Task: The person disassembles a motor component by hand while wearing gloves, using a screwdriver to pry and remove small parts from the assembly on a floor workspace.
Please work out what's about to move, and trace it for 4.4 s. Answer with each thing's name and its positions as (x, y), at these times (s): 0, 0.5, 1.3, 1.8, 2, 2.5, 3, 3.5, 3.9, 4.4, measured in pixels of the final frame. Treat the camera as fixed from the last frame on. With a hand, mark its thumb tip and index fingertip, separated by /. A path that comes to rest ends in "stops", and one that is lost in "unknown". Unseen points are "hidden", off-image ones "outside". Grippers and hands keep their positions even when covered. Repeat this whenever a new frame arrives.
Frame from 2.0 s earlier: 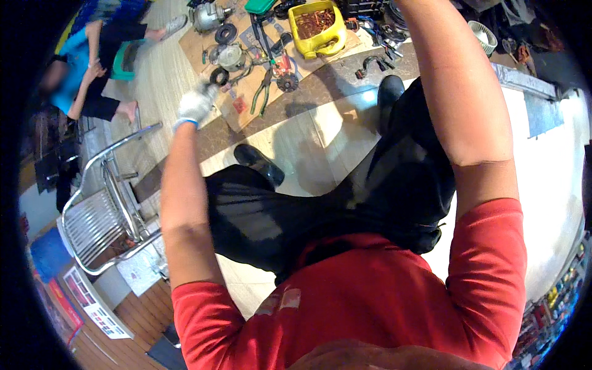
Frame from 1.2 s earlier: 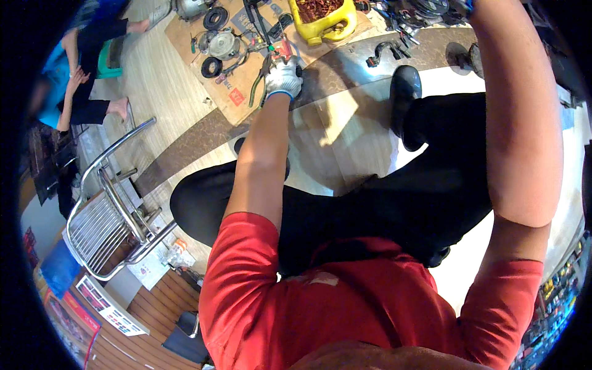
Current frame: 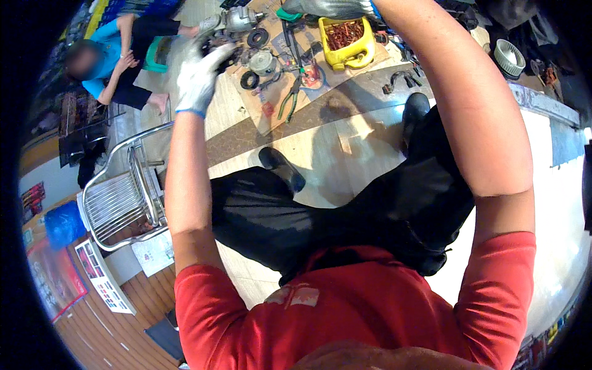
round black motor armature with copper windings: (218, 51) (152, 103) (118, 125) (122, 119) (148, 107) (167, 102) (156, 108) (145, 115) (102, 151) (134, 122)
long thin strand of copper wire: hidden (399, 143) (378, 144) (365, 145) (373, 153) hidden hidden hidden hidden hidden
left hand: (228, 47)/(220, 39) (187, 71)/(213, 51) (158, 84)/(197, 62) (164, 82)/(195, 59) (177, 74)/(203, 57) (189, 74)/(208, 57) (182, 76)/(202, 62) (177, 77)/(191, 66) (147, 90)/(163, 74) (170, 79)/(190, 66)
right hand: outside (241, 56)/(237, 55) (218, 103)/(224, 91) (219, 110)/(232, 92) (213, 94)/(224, 75) (209, 61)/(218, 76) (219, 90)/(233, 91) (228, 62)/(237, 61) (259, 67)/(255, 66) (240, 93)/(244, 64)

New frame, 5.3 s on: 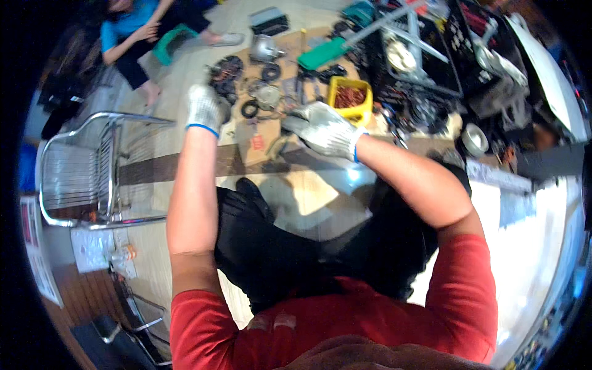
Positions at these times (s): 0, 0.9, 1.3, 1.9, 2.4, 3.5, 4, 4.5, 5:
round black motor armature with copper windings: (226, 76) (228, 51) (223, 57) (281, 84) (264, 99) (279, 99) (268, 106) (240, 95) (259, 98)
long thin strand of copper wire: hidden hidden (380, 152) (381, 160) (384, 176) hidden hidden hidden (388, 194)
left hand: (201, 67)/(220, 62) (231, 42)/(236, 37) (225, 53)/(238, 46) (257, 70)/(267, 65) (245, 91)/(263, 88) (261, 91)/(264, 83) (251, 87)/(256, 85) (220, 73)/(241, 73) (237, 79)/(260, 80)
right hand: (298, 135)/(285, 127) (514, 291)/(516, 287) (498, 286)/(500, 284) (408, 115)/(400, 93) (289, 126)/(293, 122) (299, 114)/(306, 117) (307, 96)/(310, 94) (310, 115)/(307, 110) (289, 136)/(292, 106)

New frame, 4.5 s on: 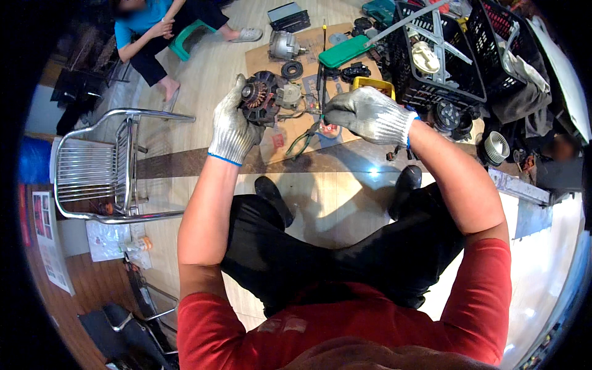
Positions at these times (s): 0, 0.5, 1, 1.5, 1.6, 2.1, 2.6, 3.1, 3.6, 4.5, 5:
round black motor armature with copper windings: (261, 96) (281, 100) (262, 119) (270, 105) (274, 106) (292, 98) (277, 104) (271, 97) (271, 91) (293, 102) (300, 99)
long thin strand of copper wire: hidden (409, 206) (398, 226) (390, 240) (397, 242) (396, 243) (412, 206) (398, 215) (402, 213) (409, 235) (410, 226)
left hand: (238, 73)/(261, 73) (257, 80)/(281, 81) (241, 99)/(258, 93) (248, 85)/(268, 86) (248, 90)/(268, 92) (267, 86)/(278, 82) (255, 83)/(267, 82) (249, 83)/(270, 84) (247, 73)/(269, 71) (270, 83)/(289, 83) (274, 85)/(289, 83)
right hand: (334, 121)/(331, 115) (312, 142)/(315, 109) (309, 171)/(301, 161) (357, 124)/(365, 120) (337, 123)/(341, 114) (311, 142)/(308, 135) (350, 114)/(336, 109) (326, 148)/(326, 110) (316, 146)/(299, 132) (323, 152)/(316, 140) (320, 141)/(315, 132)

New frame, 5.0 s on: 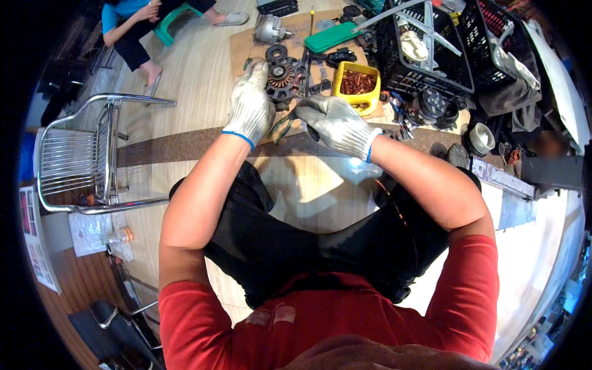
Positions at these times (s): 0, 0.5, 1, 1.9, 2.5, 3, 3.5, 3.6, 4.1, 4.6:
round black motor armature with copper windings: (282, 79) (276, 83) (249, 87) (290, 93) (296, 104) (262, 88) (268, 111) (285, 105) (298, 99) (264, 77)
long thin strand of copper wire: (396, 208) (406, 199) (393, 202) (371, 207) (375, 216) (372, 226) (378, 226) (382, 216) (382, 213) (367, 206)
left hand: (256, 64)/(272, 63) (251, 64)/(254, 65) (235, 66)/(250, 73) (275, 73)/(283, 73) (300, 85)/(303, 84) (256, 66)/(265, 74) (273, 93)/(276, 84) (287, 82)/(292, 89) (287, 94)/(295, 81) (266, 62)/(260, 66)
right hand: (302, 119)/(296, 111) (317, 97)/(313, 103) (338, 105)/(337, 100) (299, 119)/(303, 123) (301, 122)/(301, 125) (297, 142)/(290, 135) (310, 137)/(304, 126) (312, 132)/(298, 123) (299, 117)/(297, 117) (308, 137)/(294, 124)

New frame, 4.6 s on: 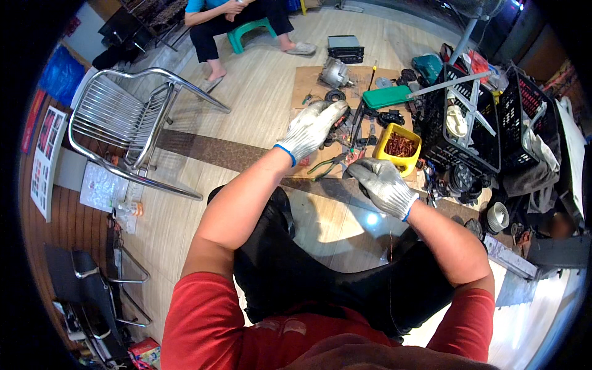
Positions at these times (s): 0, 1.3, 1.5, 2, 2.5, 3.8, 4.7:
round black motor armature with copper windings: (335, 120) (345, 129) (346, 130) (338, 126) (340, 132) (321, 126) (310, 127)
long thin strand of copper wire: (390, 254) (404, 253) (404, 253) (408, 253) (425, 252) hidden hidden
left hand: (343, 108)/(332, 108) (353, 115)/(342, 116) (357, 114)/(343, 116) (357, 119)/(337, 117) (355, 134)/(340, 117) (325, 107)/(331, 106) (318, 103)/(323, 109)
right hand: (357, 183)/(349, 169) (354, 158)/(352, 157) (352, 162)/(351, 157) (356, 171)/(350, 162) (387, 156)/(383, 147) (331, 157)/(322, 150) (342, 164)/(350, 166)

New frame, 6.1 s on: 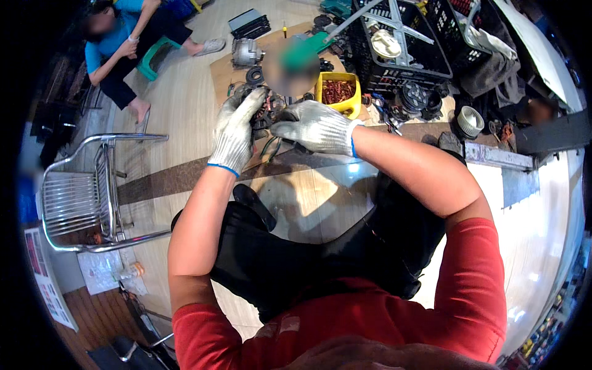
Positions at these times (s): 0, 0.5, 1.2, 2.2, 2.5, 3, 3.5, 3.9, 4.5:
round black motor armature with copper windings: (262, 107) (252, 104) (244, 108) (210, 113) (239, 112) (267, 109) (266, 110) (261, 109) (237, 108)
long thin strand of copper wire: (370, 227) (384, 214) (405, 194) (391, 224) (394, 212) hidden hidden hidden hidden
left hand: (259, 88)/(262, 89) (260, 92)/(249, 92) (235, 92)/(247, 92) (199, 89)/(212, 91) (229, 90)/(240, 91) (268, 91)/(266, 89) (263, 92)/(261, 93) (264, 93)/(260, 93) (228, 87)/(238, 84)
right hand: (279, 132)/(281, 126) (289, 107)/(292, 110) (301, 137)/(294, 120) (312, 191)/(306, 187) (309, 191)/(307, 162) (286, 147)/(278, 139) (290, 144)/(283, 140) (300, 107)/(298, 110) (306, 138)/(306, 131)

